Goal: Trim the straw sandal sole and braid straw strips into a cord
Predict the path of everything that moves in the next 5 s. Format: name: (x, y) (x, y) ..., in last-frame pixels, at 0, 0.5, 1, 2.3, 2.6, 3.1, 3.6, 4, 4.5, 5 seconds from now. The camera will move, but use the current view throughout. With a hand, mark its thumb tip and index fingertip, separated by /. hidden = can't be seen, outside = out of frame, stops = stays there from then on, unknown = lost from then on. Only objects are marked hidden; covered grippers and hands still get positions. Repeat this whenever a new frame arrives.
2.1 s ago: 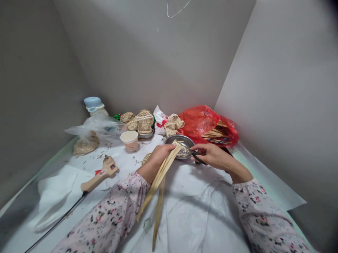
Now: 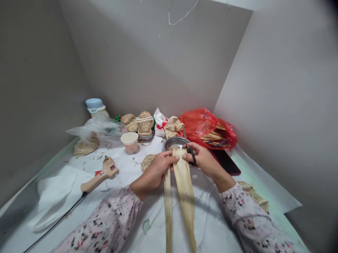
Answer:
bunch of straw strips: (182, 188) (182, 187) (175, 107) (189, 212) (186, 205) (185, 209) (186, 211) (184, 214) (186, 220) (184, 219)
black-handled scissors: (189, 149) (188, 157) (217, 136) (193, 212) stops
left hand: (181, 159)/(182, 157) (180, 152)/(177, 154) unknown
right hand: (183, 157)/(183, 149) (183, 166)/(181, 156) (208, 134)/(207, 130) (168, 182)/(166, 174) (174, 170)/(174, 168) (180, 166)/(182, 168) (180, 165)/(182, 167) (178, 167)/(179, 168) (175, 167)/(176, 168) (174, 168)/(176, 171)

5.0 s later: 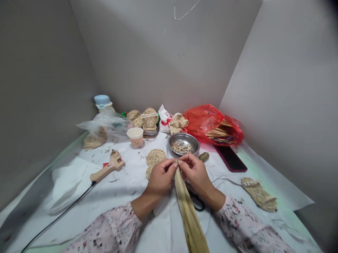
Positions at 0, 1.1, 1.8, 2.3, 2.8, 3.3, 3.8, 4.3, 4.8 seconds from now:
bunch of straw strips: (187, 209) (171, 205) (161, 208) (160, 209) (157, 212) (163, 206) stops
left hand: (180, 164)/(183, 166) (178, 163)/(182, 161) (179, 163)/(179, 173) (182, 164)/(183, 171) (179, 167)/(179, 174) (180, 164)/(177, 173) (181, 164)/(178, 174) (176, 162)/(178, 170) (176, 163)/(178, 171)

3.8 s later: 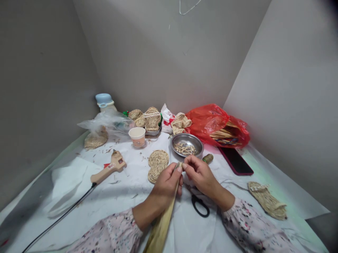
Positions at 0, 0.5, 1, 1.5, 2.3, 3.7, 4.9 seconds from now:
bunch of straw strips: (167, 212) (166, 212) (168, 212) (167, 212) (169, 212) (160, 223) (163, 217)
left hand: (185, 167)/(181, 177) (180, 165)/(182, 173) (180, 165)/(182, 174) (178, 164)/(181, 170) (181, 168)/(184, 173) (180, 172)/(182, 182) (182, 170)/(179, 179)
right hand: (184, 165)/(185, 169) (183, 168)/(183, 169) (181, 169)/(180, 172) (181, 170)/(182, 171) (182, 168)/(182, 169) (181, 169)/(178, 166) (183, 169)/(181, 168)

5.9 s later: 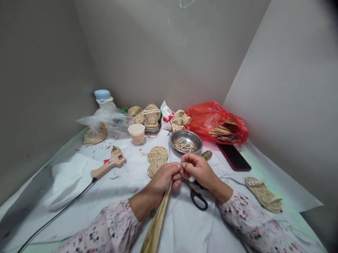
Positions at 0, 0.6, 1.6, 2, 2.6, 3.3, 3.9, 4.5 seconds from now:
bunch of straw strips: (161, 211) (160, 211) (159, 210) (156, 210) (154, 214) (157, 208) (161, 205) (162, 203)
left hand: (183, 167)/(181, 174) (185, 168)/(182, 177) (183, 168)/(181, 173) (181, 170)/(180, 175) (185, 167)/(182, 176) (183, 167)/(179, 175) (178, 160)/(175, 168) (182, 165)/(180, 172)
right hand: (182, 165)/(182, 166) (183, 164)/(188, 173) (182, 164)/(186, 172) (182, 165)/(186, 172) (183, 163)/(185, 174) (182, 165)/(184, 172) (212, 148)/(205, 142) (210, 159)/(210, 156)

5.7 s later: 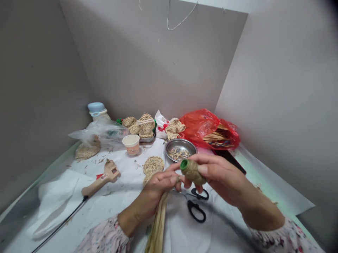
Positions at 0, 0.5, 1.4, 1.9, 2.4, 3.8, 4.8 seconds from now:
bunch of straw strips: (160, 218) (155, 212) (152, 218) (152, 220) (153, 220) (157, 227) (151, 236)
olive thread spool: (193, 171) (210, 152) (205, 162) (202, 167) stops
left hand: (179, 178)/(179, 191) (172, 172)/(172, 184) (168, 166)/(172, 174) (169, 167)/(174, 177) (171, 166)/(174, 172) (178, 172)/(175, 180) (176, 174)/(176, 185)
right hand: (200, 168)/(186, 169) (214, 154)/(210, 154) (181, 167)/(182, 170) (176, 175)/(174, 175) (182, 172)/(181, 174) (179, 175)/(178, 177) (179, 175)/(178, 178)

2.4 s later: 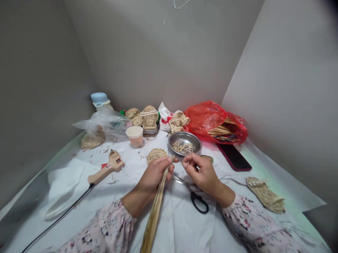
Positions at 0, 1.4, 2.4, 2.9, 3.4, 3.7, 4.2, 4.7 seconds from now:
bunch of straw strips: (156, 209) (160, 215) (154, 223) (150, 224) (154, 222) (151, 222) (156, 221) (155, 222)
left hand: (174, 158)/(177, 164) (181, 164)/(178, 172) (179, 166)/(179, 176) (180, 175)/(180, 184) (175, 165)/(175, 175) (178, 172)/(178, 182) (177, 166)/(178, 176) (176, 171)/(177, 180)
right hand: (185, 164)/(184, 166) (182, 166)/(181, 168) (182, 166)/(181, 170) (182, 171)/(182, 174) (181, 171)/(182, 176) (182, 174)/(181, 177) (182, 168)/(183, 173) (180, 175)/(179, 179)

